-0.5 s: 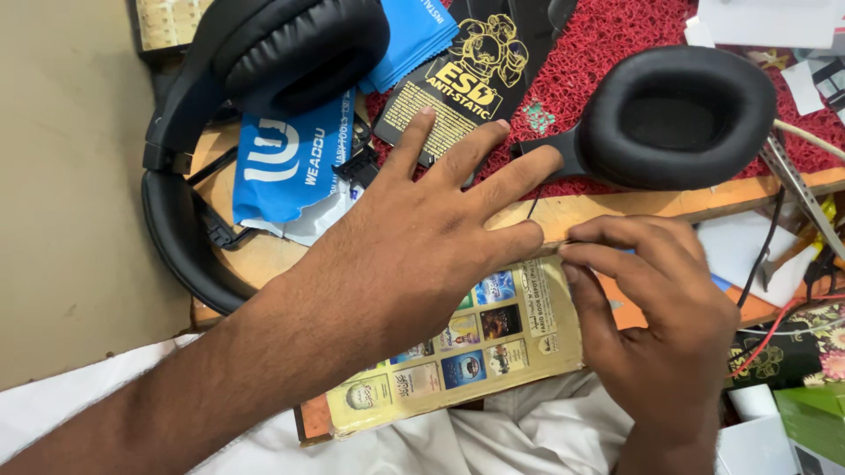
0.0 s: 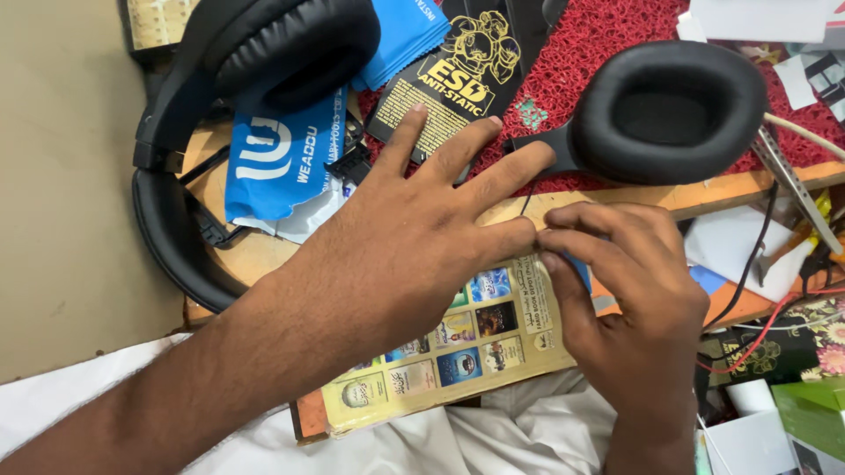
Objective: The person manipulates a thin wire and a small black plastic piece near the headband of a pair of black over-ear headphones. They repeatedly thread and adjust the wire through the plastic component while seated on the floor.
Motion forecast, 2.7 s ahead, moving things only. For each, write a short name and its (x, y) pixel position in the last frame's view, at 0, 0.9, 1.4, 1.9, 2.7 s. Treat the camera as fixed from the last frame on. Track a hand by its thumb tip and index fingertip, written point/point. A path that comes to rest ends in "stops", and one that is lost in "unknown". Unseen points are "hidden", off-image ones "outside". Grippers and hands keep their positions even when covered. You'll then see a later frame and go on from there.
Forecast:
thin black wire: (526, 210) (550, 192) (585, 194) (597, 225) (560, 211)
left hand: (448, 258)/(511, 233) (489, 243)/(517, 197) (438, 457)/(442, 436) (534, 248)/(559, 197) (555, 199)/(543, 164)
right hand: (555, 260)/(557, 230) (561, 214)/(586, 200) (581, 207)/(606, 193) (593, 241)/(625, 219) (564, 236)/(576, 216)

